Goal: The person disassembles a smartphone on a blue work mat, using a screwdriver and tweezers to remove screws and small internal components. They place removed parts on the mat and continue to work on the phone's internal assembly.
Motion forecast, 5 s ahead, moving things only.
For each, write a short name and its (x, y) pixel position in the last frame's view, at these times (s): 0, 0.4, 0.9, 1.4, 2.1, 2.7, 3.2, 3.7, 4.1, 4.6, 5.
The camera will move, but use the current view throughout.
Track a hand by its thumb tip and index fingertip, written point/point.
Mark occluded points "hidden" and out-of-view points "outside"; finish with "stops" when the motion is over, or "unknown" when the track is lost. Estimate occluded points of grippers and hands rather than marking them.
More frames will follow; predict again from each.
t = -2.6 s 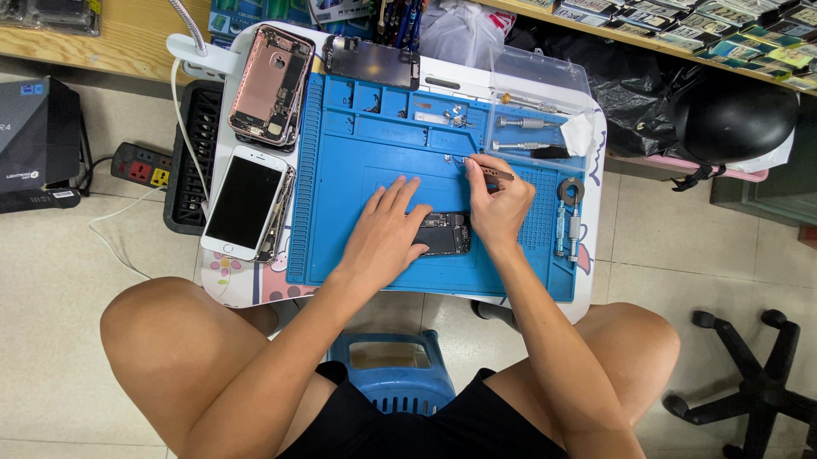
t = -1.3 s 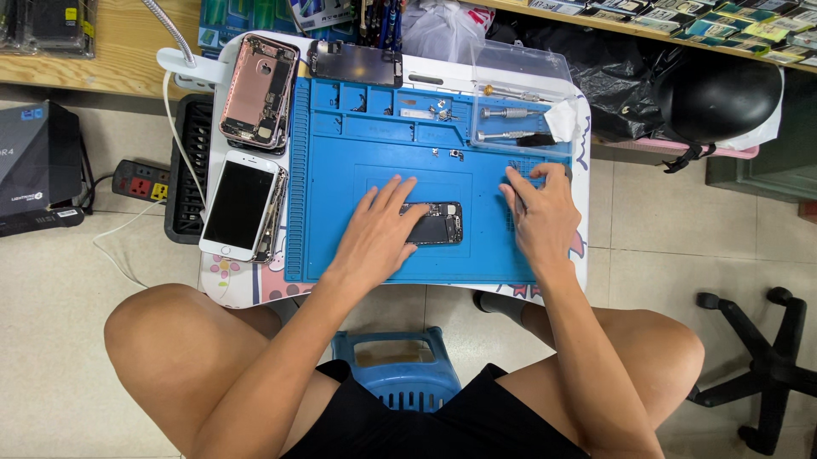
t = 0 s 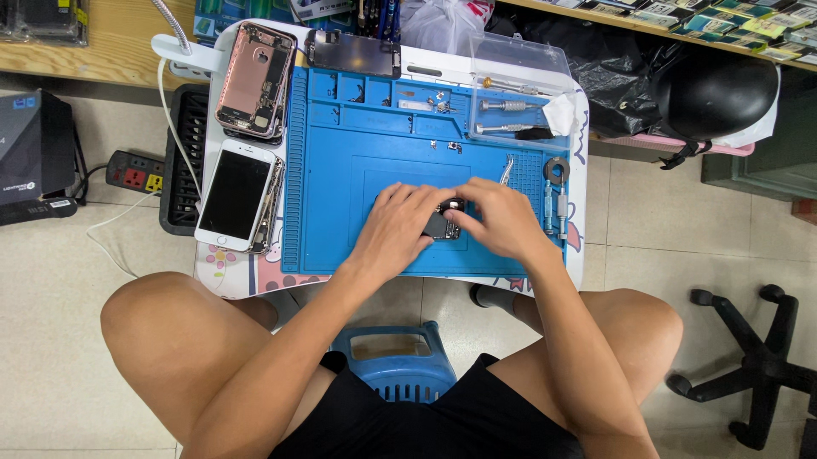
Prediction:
opened black phone chassis: (434, 221) (438, 198) (428, 202) (425, 218) (428, 219) (434, 221) stops
blue precision screwdriver: (549, 207) (549, 207) (549, 207) (549, 207) (549, 207) (549, 206) (550, 200) (549, 198) (550, 197) (532, 184) (502, 181)
left hand: (427, 240)/(453, 192) (432, 220)/(427, 149) (411, 190)/(407, 152) (412, 193)/(414, 171) (415, 198)/(422, 176) (430, 212)/(434, 185) stops
right hand: (450, 212)/(448, 199) (460, 211)/(457, 199) (431, 233)/(437, 229) (432, 225)/(446, 227) (437, 224)/(458, 231) (553, 205)/(563, 202) (548, 208)/(557, 216) (548, 206)/(556, 216) (552, 205)/(557, 217) (525, 187)/(529, 178) (496, 185)/(495, 180)

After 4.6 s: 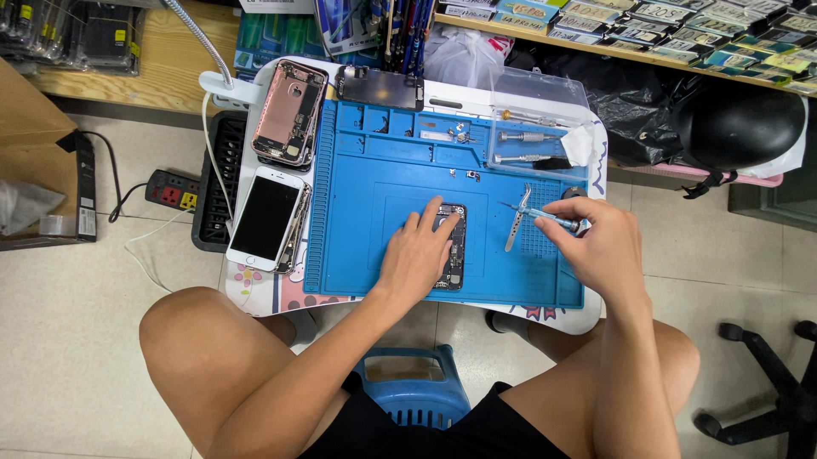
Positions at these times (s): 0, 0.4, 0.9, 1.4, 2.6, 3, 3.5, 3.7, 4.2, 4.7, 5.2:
blue precision screwdriver: (549, 217) (520, 212) (511, 203) (488, 202) (474, 208) (466, 201) (465, 201) (478, 206) stops
right hand: (542, 219)/(546, 210) (514, 215)/(513, 210) (501, 207)/(509, 201) (476, 201)/(480, 203) (474, 205)/(473, 203) (471, 201)/(465, 198) (467, 196)/(464, 193) (473, 205)/(466, 193) (469, 198)/(470, 194) (471, 207)/(469, 197) (471, 212)/(471, 196)

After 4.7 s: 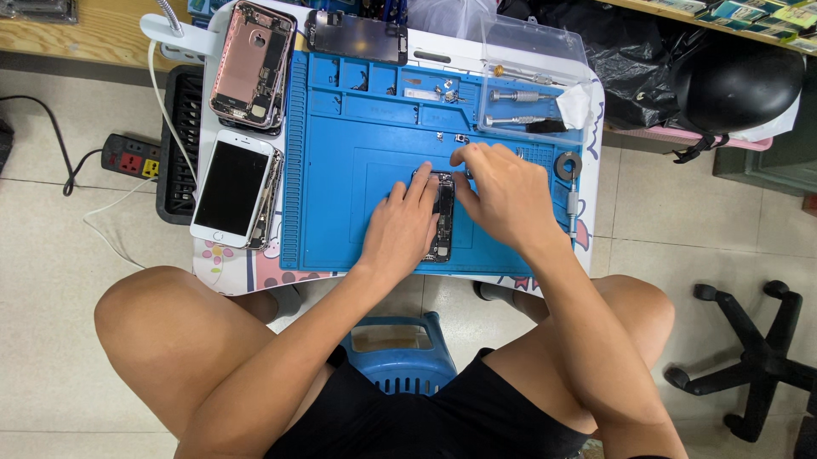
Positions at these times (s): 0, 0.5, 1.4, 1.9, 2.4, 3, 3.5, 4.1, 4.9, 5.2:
blue precision screwdriver: (465, 173) (466, 176) (465, 175) (466, 175) (469, 174) (501, 162) (496, 173) (509, 181) (566, 192) (564, 188)
left hand: (434, 216)/(434, 182) (435, 216)/(434, 182) (434, 215)/(435, 181) (434, 215)/(434, 181) (436, 215)/(434, 181) (443, 200)/(443, 176) (440, 194)/(445, 180) (436, 186)/(442, 183) (441, 192)/(446, 188) (442, 193)/(446, 190)
right hand: (459, 173)/(457, 163) (459, 180)/(460, 162) (467, 184)/(458, 171) (459, 180)/(459, 162) (467, 182)/(465, 171) (495, 159)/(511, 143) (483, 172)/(497, 161) (493, 171)/(493, 161) (559, 193)/(566, 179) (557, 195)/(568, 177)

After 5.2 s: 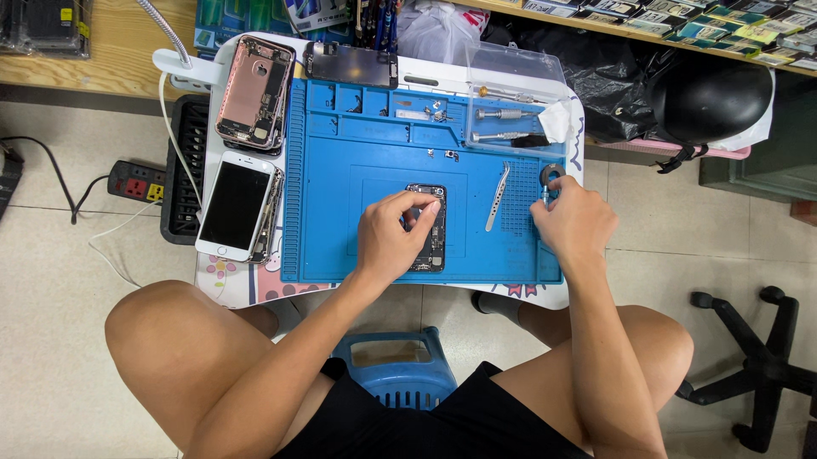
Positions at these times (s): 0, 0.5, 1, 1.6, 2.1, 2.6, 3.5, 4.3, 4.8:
metal tweezers: (497, 198) (497, 198) (495, 194) (494, 199) (492, 185) (498, 187) (478, 200) (478, 201) (471, 203)
blue precision screwdriver: (549, 198) (545, 196) (532, 195) stops
right hand: (544, 205)/(554, 189) (543, 205)/(555, 192) (482, 199)/(488, 190) (493, 199)/(500, 205) (507, 197)/(506, 180) (490, 187)/(484, 175) (460, 207)/(453, 199) stops

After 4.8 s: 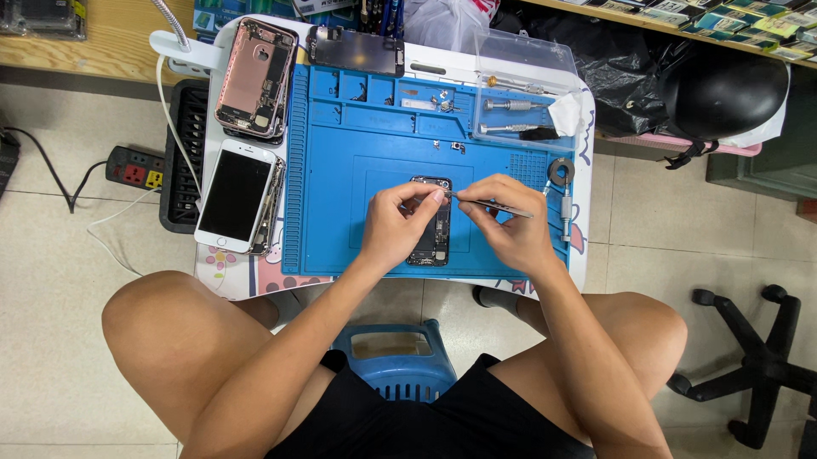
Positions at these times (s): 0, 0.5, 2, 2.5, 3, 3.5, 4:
metal tweezers: (494, 207) (494, 204) (490, 198) (490, 197) (489, 199) (490, 198) (486, 169)
left hand: (441, 193)/(446, 188) (441, 193)/(446, 186) (434, 187)/(439, 181) (437, 194)/(439, 181) (434, 186)/(437, 180) (433, 187)/(437, 180) (432, 213)/(425, 188)
right hand: (460, 199)/(456, 198) (461, 197)/(456, 196) (455, 191)/(450, 188) (454, 190)/(450, 188) (454, 191)/(448, 190) (456, 190)/(449, 187) (466, 163)/(462, 158)

